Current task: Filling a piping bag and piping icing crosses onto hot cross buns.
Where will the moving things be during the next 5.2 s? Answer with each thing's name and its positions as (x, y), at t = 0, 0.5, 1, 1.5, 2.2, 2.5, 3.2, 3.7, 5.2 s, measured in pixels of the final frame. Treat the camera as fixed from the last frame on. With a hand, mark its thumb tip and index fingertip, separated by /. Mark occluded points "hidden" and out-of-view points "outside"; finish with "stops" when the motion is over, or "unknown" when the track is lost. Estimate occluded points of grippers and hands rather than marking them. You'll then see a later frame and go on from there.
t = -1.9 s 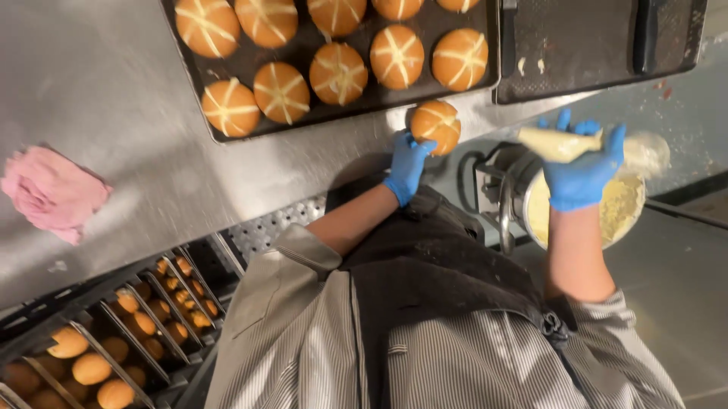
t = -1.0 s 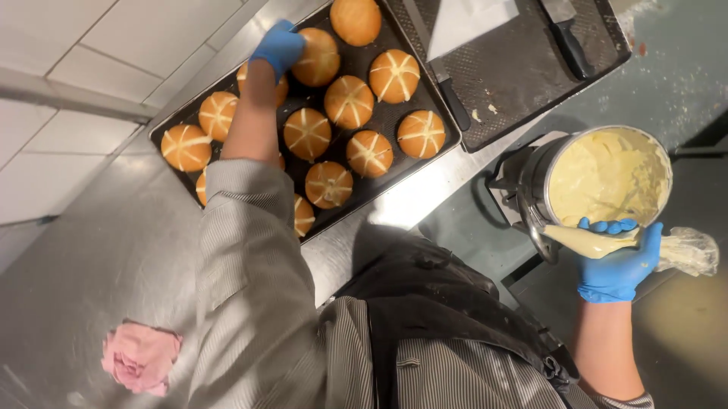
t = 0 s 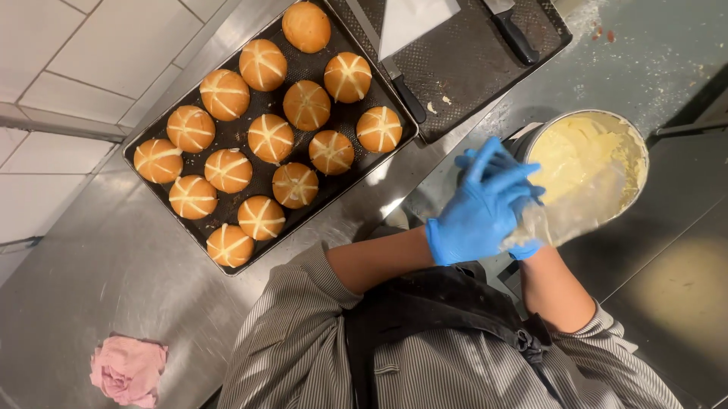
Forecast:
clear plastic piping bag: (546, 218) (591, 244) (635, 159) (626, 153) (472, 127) (433, 159) (405, 171) (399, 182) (415, 179)
round golden bun: (306, 26) (306, 26) (306, 26) (334, 105) (367, 198) (371, 200) (370, 199) (368, 201) (376, 198)
left hand: (522, 215)/(529, 192) (593, 241)/(590, 228) (449, 60)/(455, 27) unknown
right hand: (486, 191)/(491, 153) (534, 155)/(518, 130) (677, 139)/(649, 150) (661, 137)/(644, 153) (484, 88)/(482, 108) (429, 124)/(429, 141) (394, 146)/(392, 160) (369, 179)/(370, 195) (381, 170)/(385, 187)

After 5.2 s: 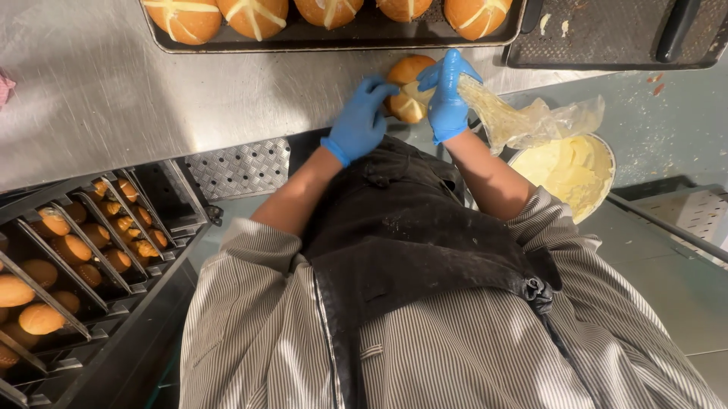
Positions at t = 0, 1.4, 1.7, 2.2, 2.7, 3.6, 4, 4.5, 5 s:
clear plastic piping bag: (475, 98) (480, 89) (474, 102) (482, 98) (471, 101) (507, 94) (586, 121) (611, 173) (694, 157)
round golden bun: (411, 87) (415, 83) (413, 87) (418, 87) (414, 84) (419, 85) (429, 77) (442, 61) outside
left hand: (378, 115)/(395, 89) (383, 99)/(407, 65) (380, 117)/(398, 87) (391, 109)/(417, 60) (395, 118)/(395, 82) (400, 118)/(392, 93) (419, 99)/(414, 79) (416, 68)/(422, 44) outside
right hand: (450, 57)/(432, 82) (446, 48)/(432, 75) (445, 57)/(430, 78) (450, 53)/(437, 76) (445, 53)/(429, 78) (477, 48)/(462, 73) (642, 88)/(601, 112) (676, 152)/(626, 175) outside/(706, 158)

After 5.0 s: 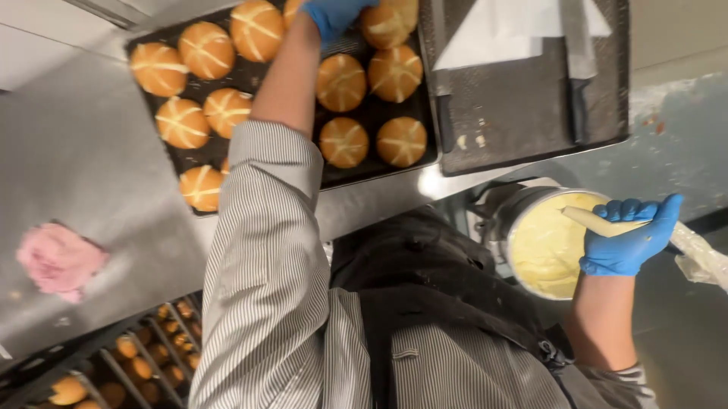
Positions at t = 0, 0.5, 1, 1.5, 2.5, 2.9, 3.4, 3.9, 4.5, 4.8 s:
clear plastic piping bag: (631, 227) (668, 244) (586, 328) (649, 399) (654, 382) outside outside (726, 390) (637, 360) (624, 366)
round golden bun: (389, 19) (376, 7) stops
left hand: outside (526, 114)/(536, 94) (612, 348)/(617, 333) (639, 367)/(636, 367) (596, 375)/(613, 373) outside (723, 401)/outside (679, 339)/(719, 356) (627, 332)/(644, 344) (618, 341)/(633, 351)
right hand: (676, 204)/(640, 228) (631, 202)/(616, 200) (546, 282)/(544, 285) outside outside outside outside (703, 401)/outside outside/(717, 404) outside/(679, 405)

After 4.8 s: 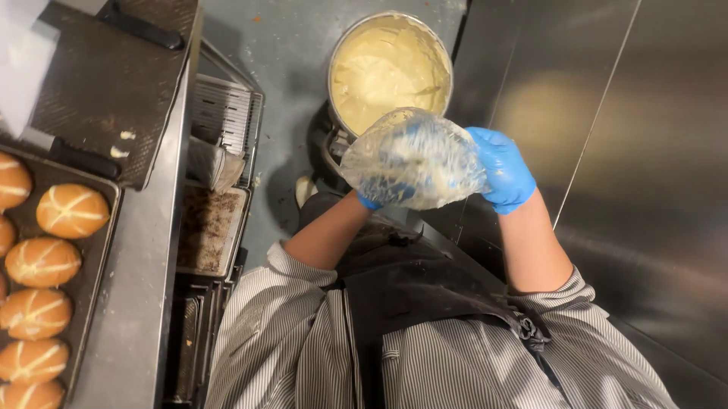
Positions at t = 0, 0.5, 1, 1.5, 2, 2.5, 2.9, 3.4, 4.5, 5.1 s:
clear plastic piping bag: (412, 159) (394, 204) (377, 143) (358, 138) (360, 134) (362, 131) (363, 130) (362, 127) (371, 101) (375, 97)
large metal spoon: (425, 92) (425, 92) (425, 92) hidden hidden hidden (421, 137) (400, 138) (433, 91) (388, 110)
left hand: (396, 144)/(423, 133) (391, 180)/(415, 171) (362, 134)/(378, 128) (371, 145)/(368, 130) (372, 142)/(372, 127) (376, 137)/(367, 125) (375, 135)/(363, 119) (375, 131)/(362, 116) (380, 107)/(382, 96) (389, 108)/(369, 80)
right hand: (471, 136)/(457, 141) (441, 134)/(437, 149) (443, 114)/(438, 127) (429, 105)/(432, 105) (419, 114)/(421, 111) (428, 107)/(430, 107) (432, 131)/(433, 130) (408, 140)/(412, 139) (452, 109)/(452, 110) (398, 129)/(400, 117)

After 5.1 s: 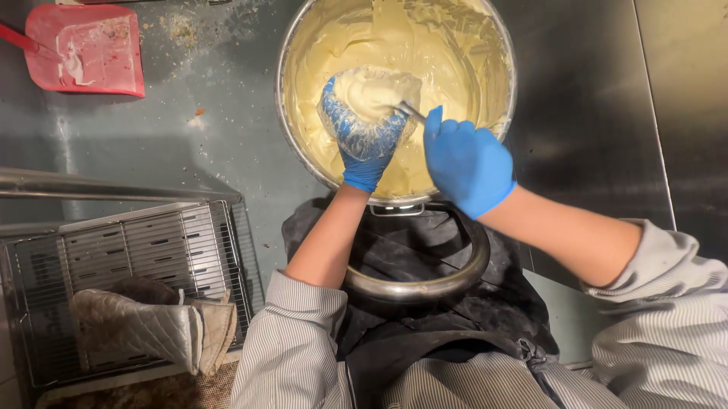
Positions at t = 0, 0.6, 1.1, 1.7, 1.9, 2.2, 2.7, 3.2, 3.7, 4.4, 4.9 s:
clear plastic piping bag: (370, 105) (363, 107) (363, 114) (344, 116) (333, 119) (334, 117) (340, 116) (343, 113) (341, 112) (351, 114) (340, 120)
large metal spoon: (406, 110) (390, 118) (455, 67) (394, 104) (388, 121) (391, 151) (418, 147) (468, 46) (376, 101) (423, 41) (428, 97)
left hand: (406, 111)/(344, 77) (386, 113)/(324, 89) (394, 113)/(333, 86) (373, 117)/(321, 94) (359, 118)/(323, 100) (349, 132)/(356, 111) (367, 115)/(315, 93) (372, 116)/(318, 91) (372, 113)/(325, 88) (377, 124)/(331, 95) (363, 128)/(341, 110)
right hand: (446, 140)/(438, 113) (446, 164)/(430, 127) (528, 99)/(516, 89) (421, 117)/(420, 118) (415, 133)/(416, 134) (412, 155)/(413, 157) (439, 142)/(440, 141) (510, 53)/(512, 57) (438, 134)/(421, 110) (477, 61)/(470, 69) (450, 89)/(450, 91)

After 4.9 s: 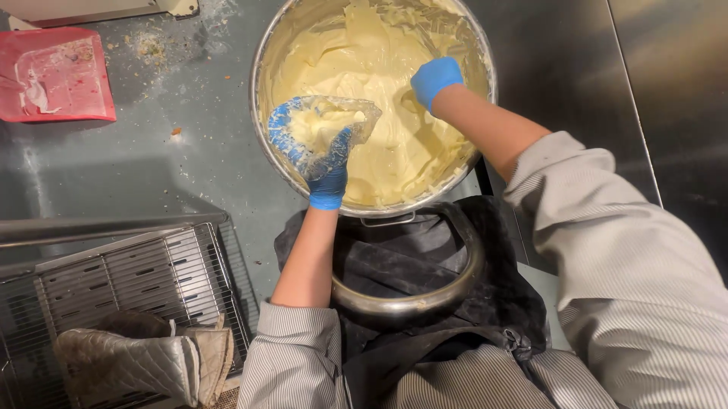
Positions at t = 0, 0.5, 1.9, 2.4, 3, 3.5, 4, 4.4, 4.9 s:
clear plastic piping bag: (323, 128) (335, 130) (370, 107) (364, 102) (365, 105) (361, 98) (365, 105) (360, 109) (359, 109)
large metal spoon: (412, 100) (441, 92) stops
left hand: (347, 135)/(323, 119) (358, 144)/(336, 123) (335, 125)/(334, 116) (329, 119)/(327, 112) (326, 118)/(324, 110) (320, 117)/(317, 108) (323, 119)/(319, 109) (325, 119)/(333, 102) (356, 117)/(350, 99)
right hand: (432, 88)/(432, 90) (368, 108)/(376, 129) (453, 51)/(451, 63) (520, 87)/(477, 81) (445, 62)/(441, 74) (520, 97)/(480, 74) (433, 115)/(431, 75) (383, 91)/(361, 78) (366, 137)/(362, 83)

